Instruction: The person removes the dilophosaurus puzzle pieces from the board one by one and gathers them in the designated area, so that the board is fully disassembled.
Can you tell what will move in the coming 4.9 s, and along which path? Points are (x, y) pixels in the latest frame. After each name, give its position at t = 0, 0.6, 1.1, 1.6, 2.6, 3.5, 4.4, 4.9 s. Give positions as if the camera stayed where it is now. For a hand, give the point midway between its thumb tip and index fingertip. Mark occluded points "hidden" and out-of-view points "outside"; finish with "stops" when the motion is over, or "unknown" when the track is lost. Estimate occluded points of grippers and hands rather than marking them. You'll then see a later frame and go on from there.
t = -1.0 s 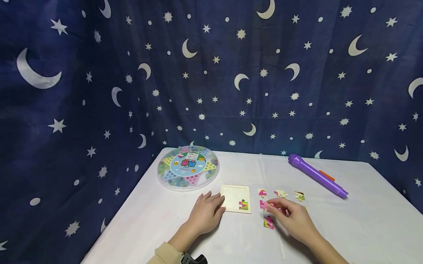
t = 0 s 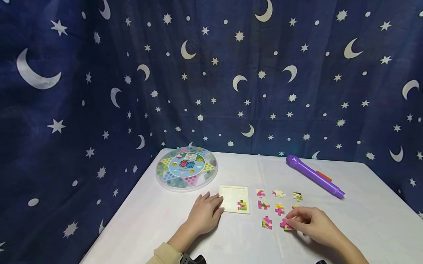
right hand: (290, 223) (288, 226) (287, 223) (274, 212) (248, 204) (240, 207) stops

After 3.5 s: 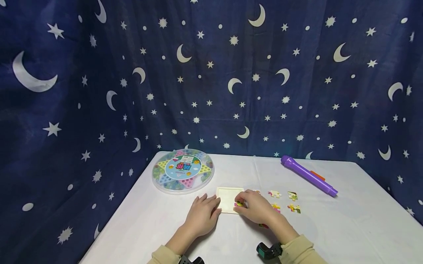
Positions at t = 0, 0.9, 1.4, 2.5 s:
green, yellow and pink corner puzzle piece: (239, 205) (240, 204) (240, 205) (256, 201)
right hand: (237, 207) (239, 207) (239, 205) (253, 202)

